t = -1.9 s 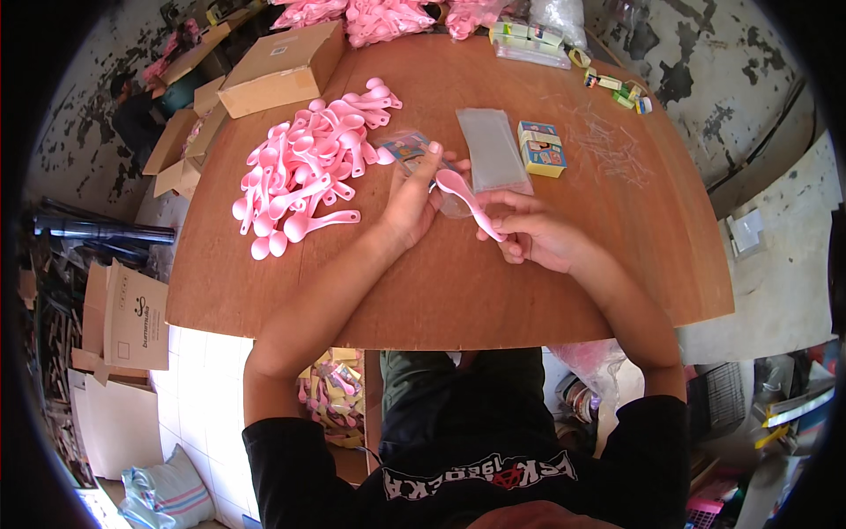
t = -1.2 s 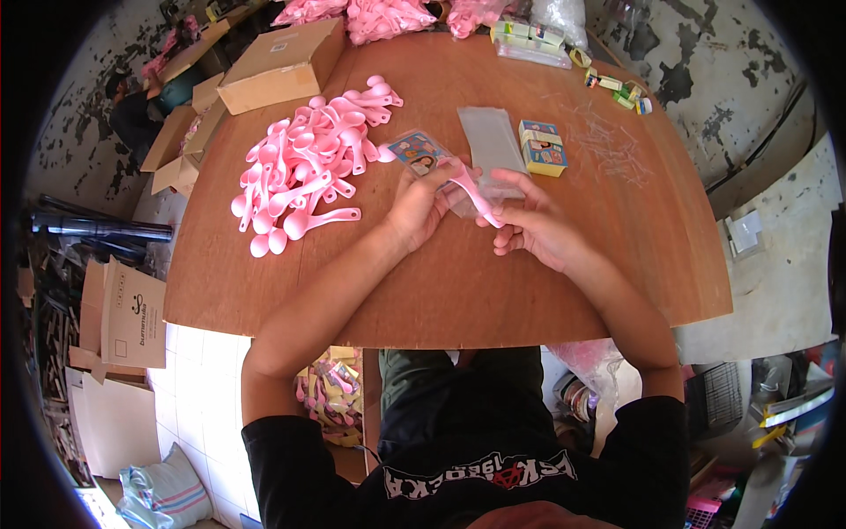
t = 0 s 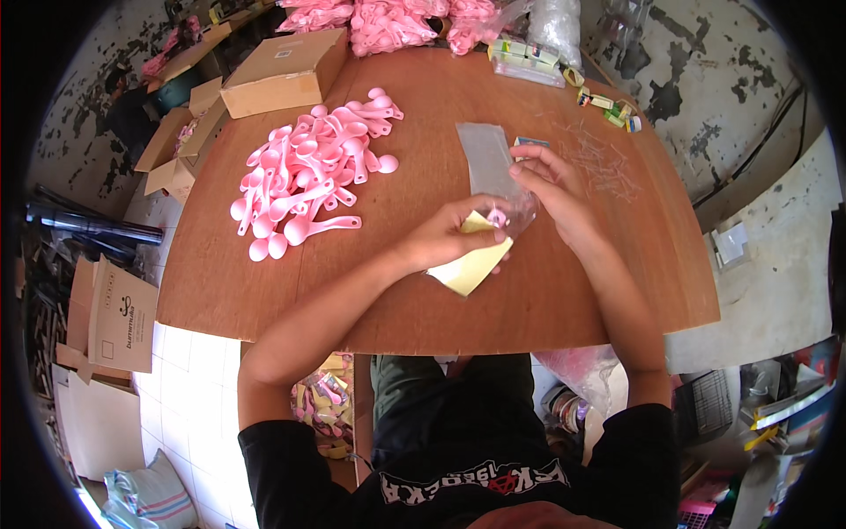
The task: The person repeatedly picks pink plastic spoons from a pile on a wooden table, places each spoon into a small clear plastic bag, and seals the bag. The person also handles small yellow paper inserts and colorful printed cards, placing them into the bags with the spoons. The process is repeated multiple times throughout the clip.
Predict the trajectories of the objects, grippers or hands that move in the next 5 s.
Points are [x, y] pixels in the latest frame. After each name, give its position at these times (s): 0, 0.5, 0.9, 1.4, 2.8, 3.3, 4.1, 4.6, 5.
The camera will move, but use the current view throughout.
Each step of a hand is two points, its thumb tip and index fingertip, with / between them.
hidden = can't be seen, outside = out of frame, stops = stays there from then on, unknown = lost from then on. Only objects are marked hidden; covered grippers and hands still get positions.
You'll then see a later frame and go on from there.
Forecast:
pink plastic spoon: [494, 220] [481, 240] [476, 246] [480, 250] [524, 119] [494, 208] [482, 191] stops
clear plastic bag with printed card: [477, 247] [463, 262] [454, 269] [458, 272] [505, 139] [489, 234] [480, 226] [483, 229] [483, 232]
left hand: [503, 238]/[511, 212] [494, 217]/[501, 211] [487, 223]/[496, 212] [483, 228]/[496, 212] [409, 148]/[452, 158] [458, 175]/[486, 181] [466, 182]/[474, 182] [460, 189]/[470, 173] [467, 194]/[475, 185]
right hand: [511, 170]/[510, 160] [512, 187]/[510, 176] [503, 208]/[506, 200] [510, 205]/[509, 199] [535, 117]/[532, 114] [503, 193]/[499, 192] [505, 187]/[497, 181] [512, 190]/[504, 184] [512, 193]/[503, 189]

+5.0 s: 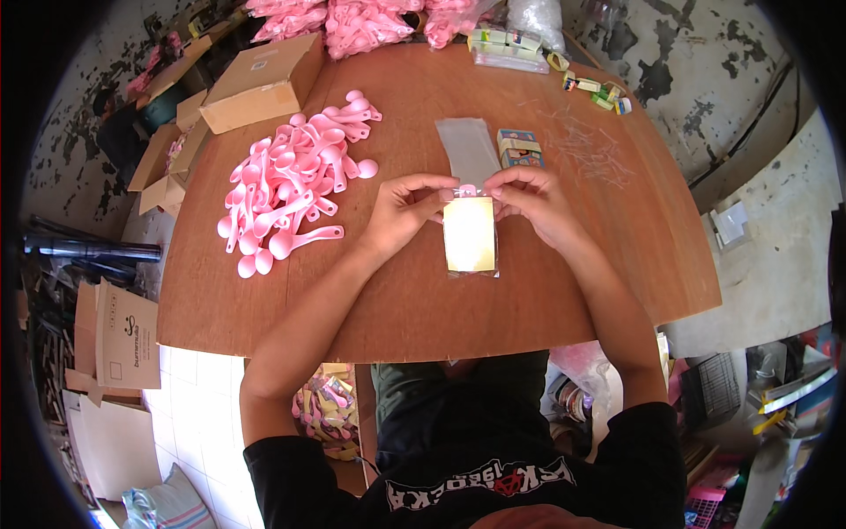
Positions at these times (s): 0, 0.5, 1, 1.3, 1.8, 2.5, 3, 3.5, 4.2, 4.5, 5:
clear plastic bag with printed card: [469, 231] [469, 237] [468, 217] [439, 417] hidden hidden hidden hidden hidden hidden hidden
clear plastic bag: hidden hidden hidden hidden [486, 161] [463, 204] [437, 169] [447, 205] [457, 231] [452, 237] [446, 239]
yellow-backed printed card: hidden hidden hidden hidden hidden hidden [521, 148] [512, 157] [496, 168] [478, 203] [456, 232]
left hand: [449, 194]/[457, 183] [440, 194]/[452, 197] [450, 202]/[449, 176] [418, 404]/[443, 397] [448, 421]/[462, 393] [444, 198]/[454, 175] [435, 174]/[438, 170] [448, 196]/[448, 196] [461, 214]/[463, 218] [462, 217]/[460, 222] [427, 173]/[432, 180]
right hand: [496, 189]/[487, 186] [495, 194]/[486, 191] [489, 198]/[486, 172] [501, 176]/[496, 166] [476, 216]/[476, 193] [480, 215]/[467, 198] [532, 170]/[528, 160] [550, 154]/[547, 144] [530, 160]/[525, 153] [498, 186]/[495, 180] [478, 204]/[476, 201]

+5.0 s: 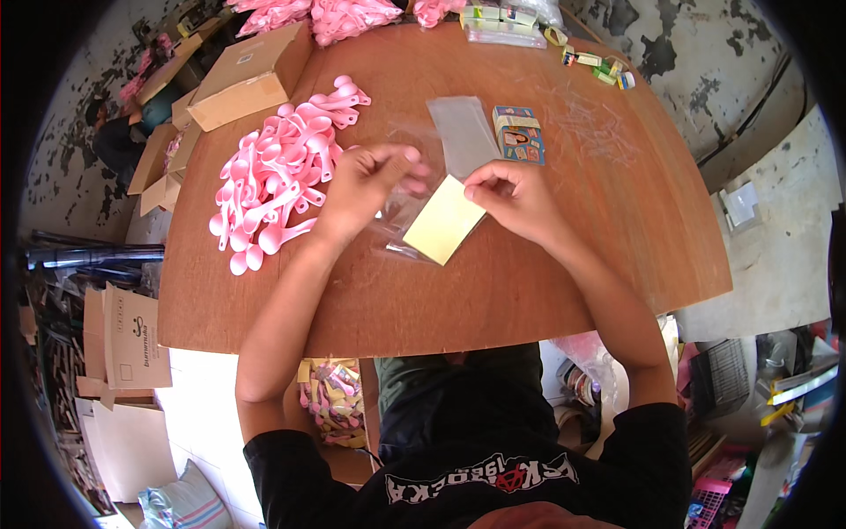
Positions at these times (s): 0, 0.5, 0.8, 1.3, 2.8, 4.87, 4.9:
clear plastic bag: [434, 227] [453, 248] stops
clear plastic bag: [403, 172] [384, 158] [391, 170] [390, 234] [409, 231] [408, 221] [409, 220]
yellow-backed printed card: [446, 220] [462, 245] stops
yellow-backed printed card: [518, 134] [518, 131] [500, 133] [467, 158] [443, 208] [399, 233] [401, 233]
left hand: [416, 157]/[423, 164] [386, 131]/[392, 136] [392, 148]/[397, 158] [433, 197]/[435, 202] [445, 213]/[439, 212] [433, 209]/[440, 188] [432, 202]/[436, 182]
right hand: [474, 186]/[472, 183] [533, 159]/[528, 149] [543, 128]/[541, 120] [509, 148]/[500, 141] [472, 183]/[468, 174] [412, 156]/[398, 133] [393, 159]/[377, 138]

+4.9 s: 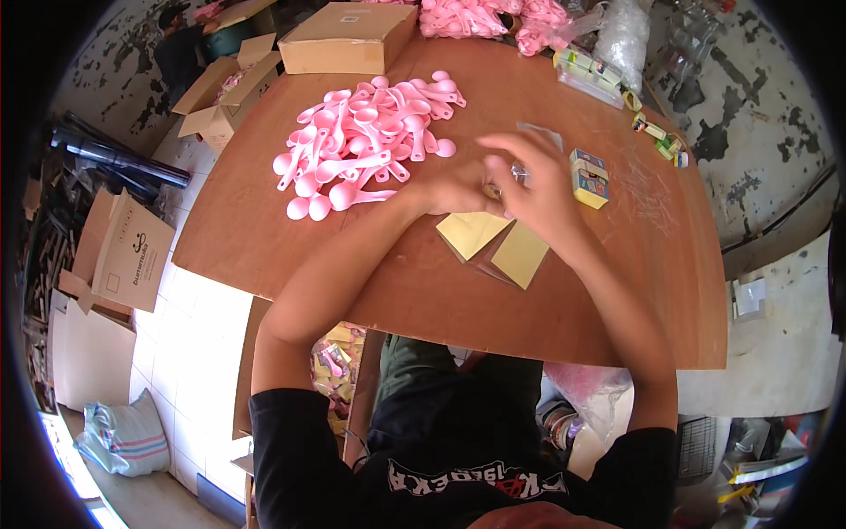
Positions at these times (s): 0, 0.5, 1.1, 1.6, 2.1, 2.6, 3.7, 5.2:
clear plastic bag: [478, 222] [473, 225] [483, 217] [482, 220] [496, 251] [482, 260] [513, 224] [550, 133]
yellow-backed printed card: [472, 231] [468, 231] [472, 230] [468, 235] [478, 259] [458, 268] [498, 244] [537, 150]
pink plastic spoon: hidden hidden [558, 109] [572, 186] [548, 211] [523, 241] [532, 199] [569, 120]
left hand: [507, 213]/[512, 196] [502, 202]/[498, 182] [516, 215]/[519, 196] [513, 223]/[518, 203] [539, 220]/[542, 223] [536, 230]/[543, 223] [529, 169]/[542, 157] [487, 127]/[482, 106]
right hand: [494, 163]/[488, 139] [418, 150]/[406, 141] [603, 112]/[601, 101] [616, 181]/[614, 171] [588, 194]/[587, 185] [553, 222]/[558, 214] [676, 209]/[669, 207] [565, 118]/[562, 107]

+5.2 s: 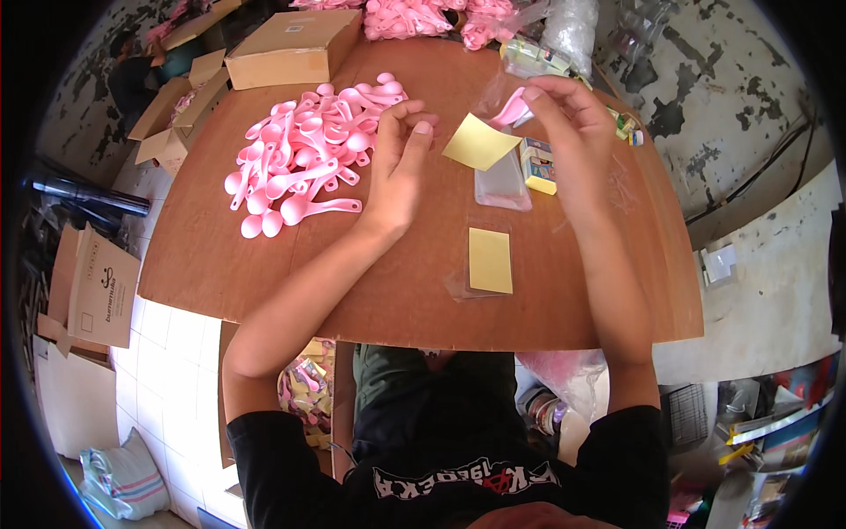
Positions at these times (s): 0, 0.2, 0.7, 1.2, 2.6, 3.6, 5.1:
clear plastic bag: [484, 262] [484, 262] [484, 262] [484, 262] [484, 262] [481, 259] [443, 232]
clear plastic bag: [492, 124] [476, 156] [484, 157] [487, 194] [463, 214] hidden hidden
yellow-backed printed card: [489, 261] [489, 261] [489, 261] [489, 261] [489, 261] [484, 260] [439, 239]
yellow-backed printed card: [480, 143] [474, 173] [473, 192] [484, 216] [459, 223] hidden hidden
pink plastic spoon: [510, 110] [468, 151] [466, 148] [474, 174] [455, 169] hidden hidden
left hand: [429, 126]/[423, 105] [456, 149]/[437, 110] [480, 179]/[475, 140] [468, 159]/[483, 161] [451, 204]/[456, 174] [453, 318]/[462, 296] [466, 221]/[468, 196]
right hand: [507, 108]/[502, 97] [494, 120]/[491, 114] [512, 159]/[506, 144] [517, 173]/[511, 164] [513, 190]/[514, 154] [489, 223]/[489, 212] [476, 225]/[462, 209]

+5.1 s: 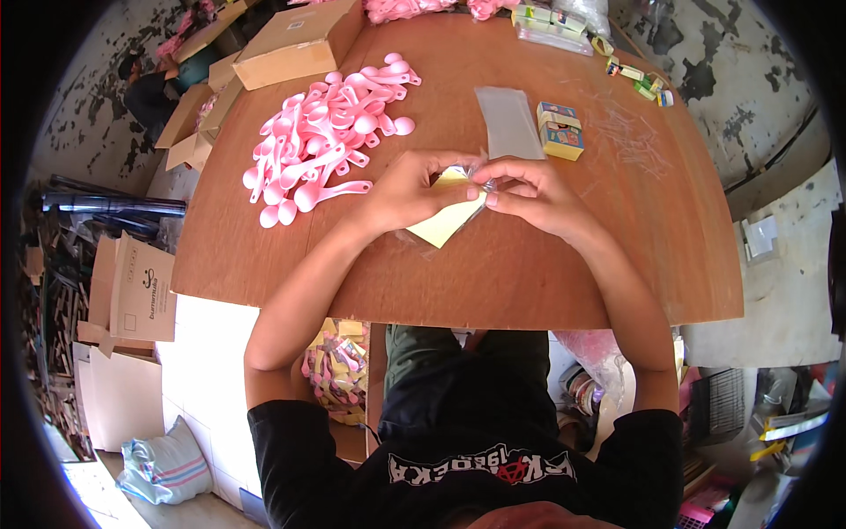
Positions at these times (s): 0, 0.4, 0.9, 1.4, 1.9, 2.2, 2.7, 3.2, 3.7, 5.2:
clear plastic bag: [449, 206] [442, 217] [467, 238] [457, 235] [462, 216] [460, 213] [463, 222] [459, 227] [458, 230] [448, 249]
yellow-backed printed card: [446, 214] [436, 228] [427, 253] [428, 253] [431, 243] [433, 234] [440, 240] [442, 242] [440, 246] [425, 267]
pink plastic spoon: [400, 126] [400, 126] [400, 126] [421, 145] [418, 156] [564, 144] [540, 151] [530, 158] [520, 165] [482, 227]
left hand: [477, 193]/[480, 167] [479, 194]/[488, 158] [472, 238]/[497, 212] [475, 238]/[497, 213] [474, 219]/[493, 194] [480, 208]/[494, 179] [482, 214]/[496, 184] [487, 209]/[498, 180] [488, 207]/[500, 182] [495, 224]/[504, 187]
right hand: [488, 197]/[473, 181] [490, 200]/[477, 175] [486, 134]/[477, 115] [436, 150]/[423, 121] [447, 178]/[427, 146] [570, 136]/[576, 102] [554, 143]/[571, 111] [545, 148]/[558, 116] [541, 150]/[549, 123] [519, 184]/[523, 180]

